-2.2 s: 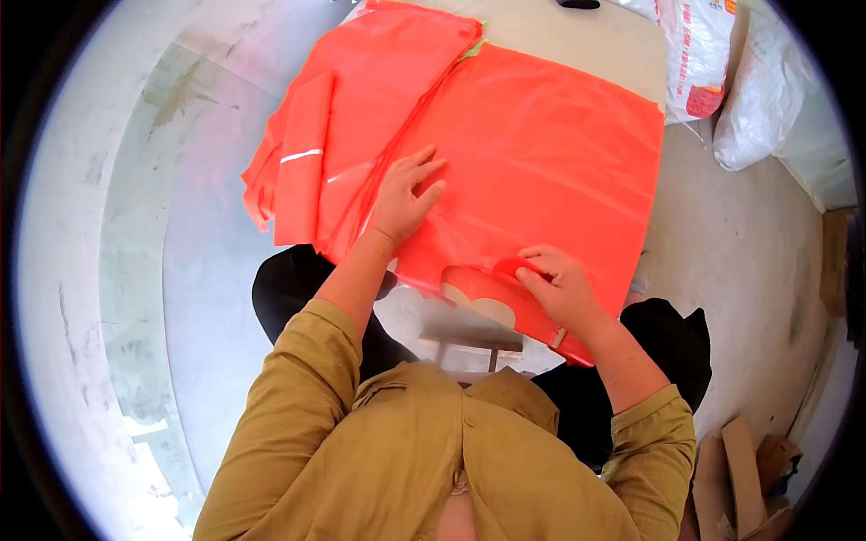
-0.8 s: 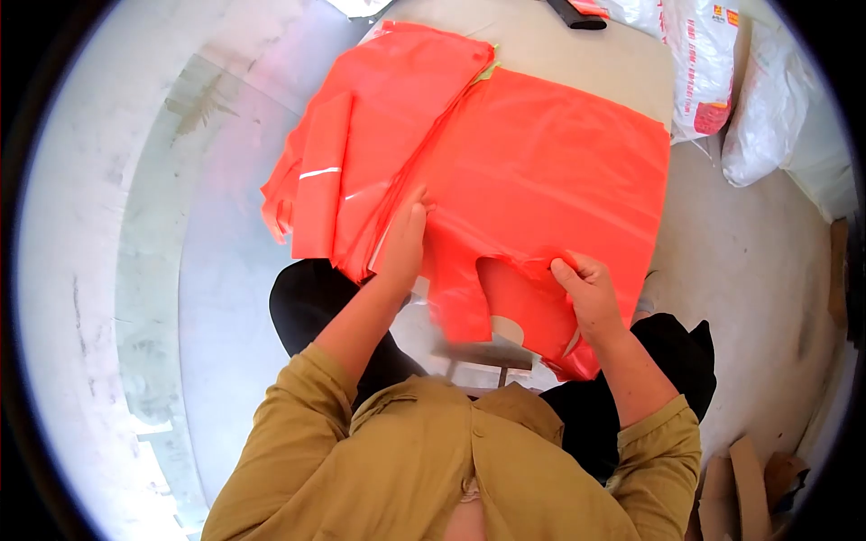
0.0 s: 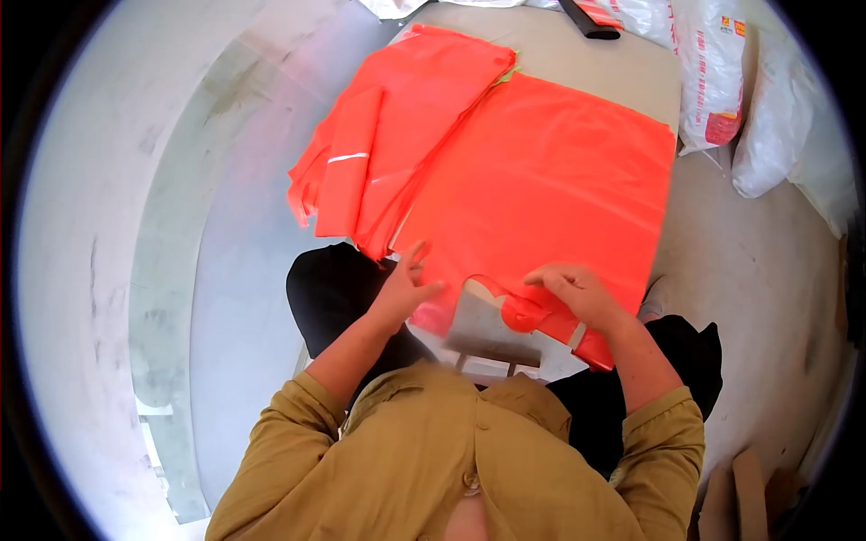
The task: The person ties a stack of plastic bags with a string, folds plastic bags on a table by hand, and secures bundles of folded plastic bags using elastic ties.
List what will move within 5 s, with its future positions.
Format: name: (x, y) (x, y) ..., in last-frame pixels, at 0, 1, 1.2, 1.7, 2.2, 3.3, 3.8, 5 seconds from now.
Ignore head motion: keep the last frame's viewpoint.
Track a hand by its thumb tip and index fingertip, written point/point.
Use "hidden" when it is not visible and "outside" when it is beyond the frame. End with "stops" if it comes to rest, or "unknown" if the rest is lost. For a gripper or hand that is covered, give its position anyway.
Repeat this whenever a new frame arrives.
red plastic bag with handles: (544, 200) (568, 206) (573, 203) (570, 205) (566, 209) (553, 190) (553, 188) (560, 180)
left hand: (439, 285)/(422, 244) (486, 262)/(491, 214) (522, 260)/(522, 218) (499, 292)/(510, 254) (507, 309)/(519, 263) (504, 311)/(515, 264) (508, 300)/(525, 283) (512, 285)/(534, 266)
right hand: (543, 279)/(530, 284) (609, 260)/(599, 255) (622, 258)/(612, 253) (655, 263)/(666, 254) (583, 391)/(622, 362) (545, 277)/(542, 256) (541, 307)/(537, 271) (545, 299)/(544, 270)

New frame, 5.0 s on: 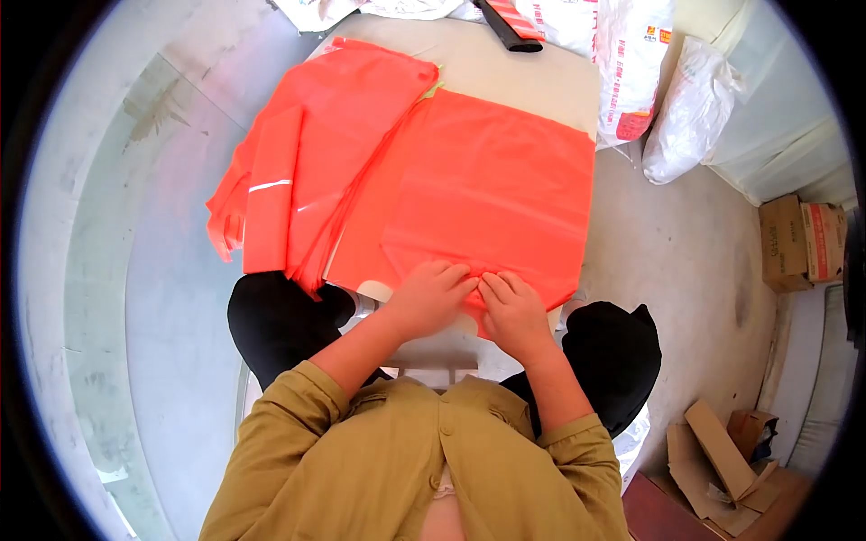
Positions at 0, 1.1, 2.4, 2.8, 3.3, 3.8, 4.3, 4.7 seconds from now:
red plastic bag with handles: (491, 197) (503, 201) (559, 317) (457, 246) (472, 258) (466, 244) (462, 227) (466, 222)
left hand: (454, 301)/(473, 281) (461, 282)/(473, 268) (479, 361)/(489, 345) (407, 319)/(413, 303) (404, 323)/(414, 310) (394, 313)/(403, 300) (434, 315)/(444, 308) (426, 308)/(439, 308)
right hand: (488, 310)/(484, 284) (598, 277)/(600, 263) (710, 220)/(704, 216) (502, 153)/(507, 109) (589, 264)/(572, 261) (590, 219)/(610, 200) (567, 167)/(587, 145) (466, 345)/(455, 312)

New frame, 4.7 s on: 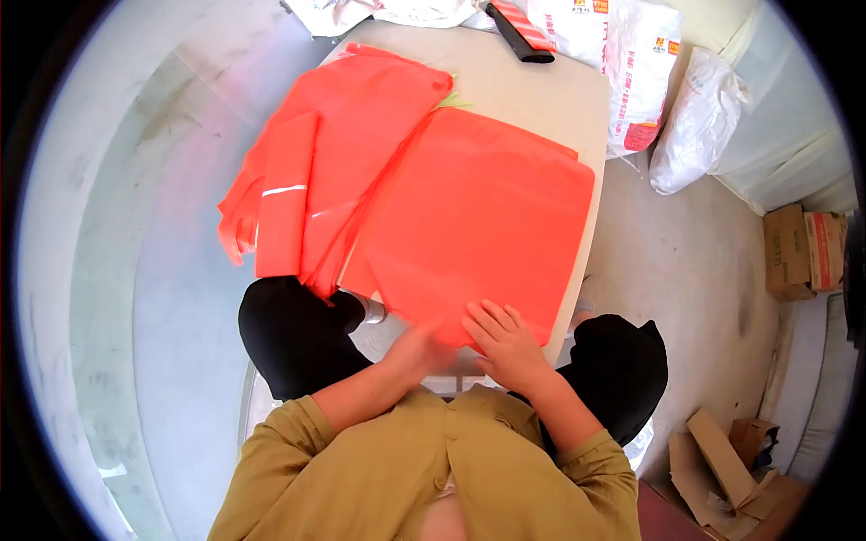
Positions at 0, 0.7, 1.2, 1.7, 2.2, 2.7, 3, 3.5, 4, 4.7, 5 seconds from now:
red plastic bag with handles: (480, 233) (477, 223) (487, 213) (486, 213) (487, 216) (487, 216) (488, 216) (487, 216) (482, 266) (485, 254) (491, 257)
left hand: (439, 316)/(452, 316) (465, 312)/(465, 305) (464, 301)/(480, 271) (455, 287)/(468, 240) (458, 278)/(457, 231) (437, 288)/(453, 257) (433, 277)/(449, 257) (438, 270)/(457, 249) (425, 310)/(438, 295) (408, 239)/(407, 231) (406, 239)/(405, 237)
right hand: (479, 353)/(469, 321) (495, 302)/(483, 292) (506, 269)/(491, 265) (525, 303)/(525, 282) (502, 314)/(507, 282) (511, 307)/(501, 280) (512, 298)/(499, 271) (510, 290)/(491, 263) (513, 336)/(495, 318) (544, 279)/(538, 264) (579, 300)/(583, 281)

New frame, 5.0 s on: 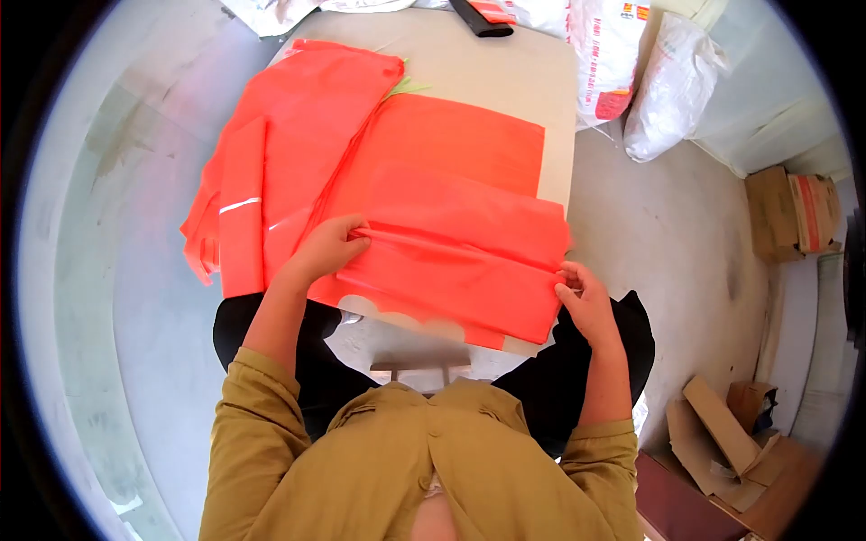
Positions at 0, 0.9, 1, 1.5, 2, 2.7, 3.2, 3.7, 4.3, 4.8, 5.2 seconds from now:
left hand: (365, 242)/(364, 239) (363, 234)/(360, 223) (363, 234)/(360, 224) (362, 233)/(362, 228) (365, 232)/(360, 219) (400, 252)/(400, 236) (412, 237)/(407, 229) (407, 246)/(409, 234) (372, 286)/(401, 247) (365, 295)/(382, 280) (365, 229)/(361, 199)
right hand: (557, 287)/(560, 266) (559, 300)/(561, 288) (560, 294)/(561, 283) (559, 288)/(556, 275) (544, 289)/(558, 268) (481, 273)/(481, 248) (475, 254)/(477, 251) (462, 300)/(463, 261) (490, 313)/(471, 276) (515, 320)/(494, 298) (543, 234)/(549, 220)

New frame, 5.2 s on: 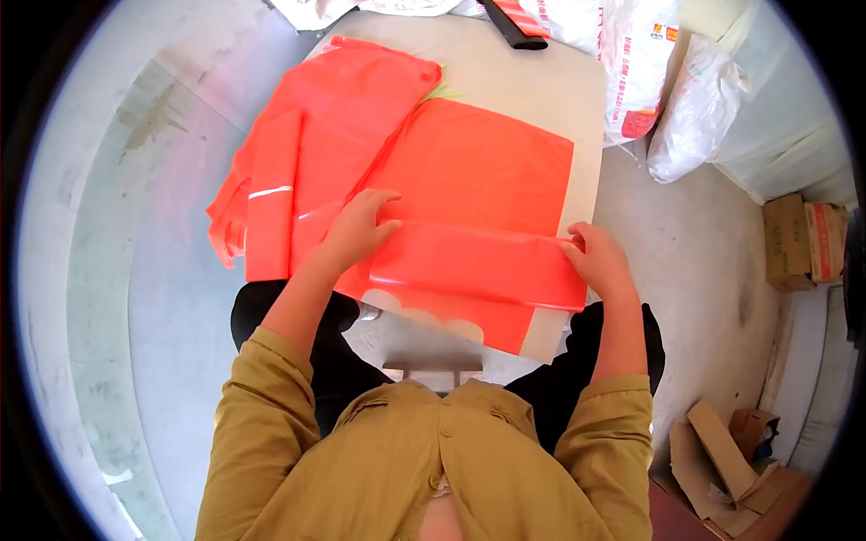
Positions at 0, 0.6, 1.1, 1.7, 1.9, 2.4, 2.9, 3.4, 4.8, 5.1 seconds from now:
red plastic bag with handles: (476, 265) (483, 262) (478, 264) (480, 276) (531, 260) (464, 273) (462, 280) (458, 276) (455, 272) (456, 268)
left hand: (397, 226)/(394, 197) (440, 295)/(460, 248) (427, 300)/(441, 246) (436, 283)/(456, 255) (455, 306)/(472, 282) (430, 344)/(424, 313) (432, 350)/(431, 323) (436, 358)/(442, 333) stops
right hand: (568, 245)/(573, 232) (497, 299)/(504, 255) (575, 285)/(592, 268) (600, 303)/(605, 272) (645, 310)/(645, 257) (503, 298)/(515, 273) (494, 309)/(505, 277) (492, 312)/(494, 294) (484, 242)/(486, 234) (490, 228)/(494, 215)

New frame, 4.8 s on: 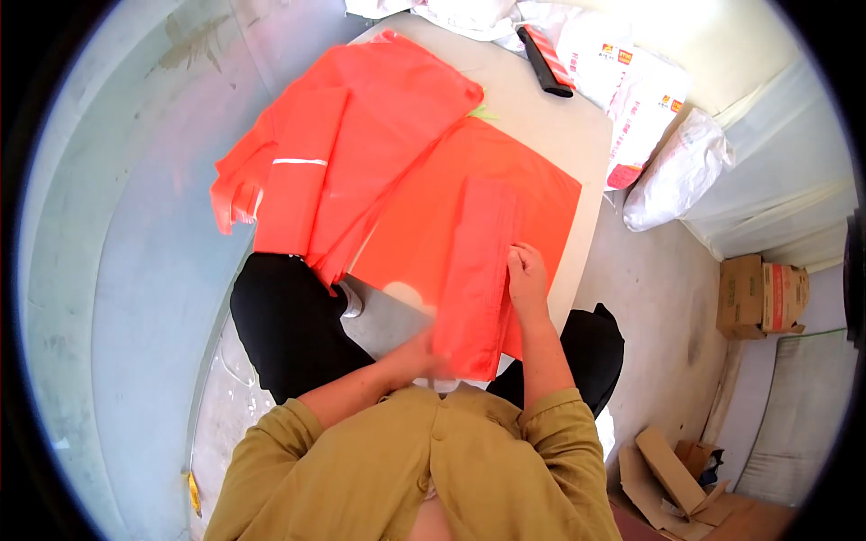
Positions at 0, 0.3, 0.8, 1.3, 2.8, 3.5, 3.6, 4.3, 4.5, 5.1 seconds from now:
right hand: (507, 254)/(508, 248) (509, 244)/(513, 233) (510, 226)/(517, 212) (510, 218)/(513, 212) (500, 227)/(509, 223) (463, 270)/(468, 235) (464, 269)/(470, 235) (483, 244)/(489, 219) (495, 197)/(498, 178) (493, 121)/(491, 114)

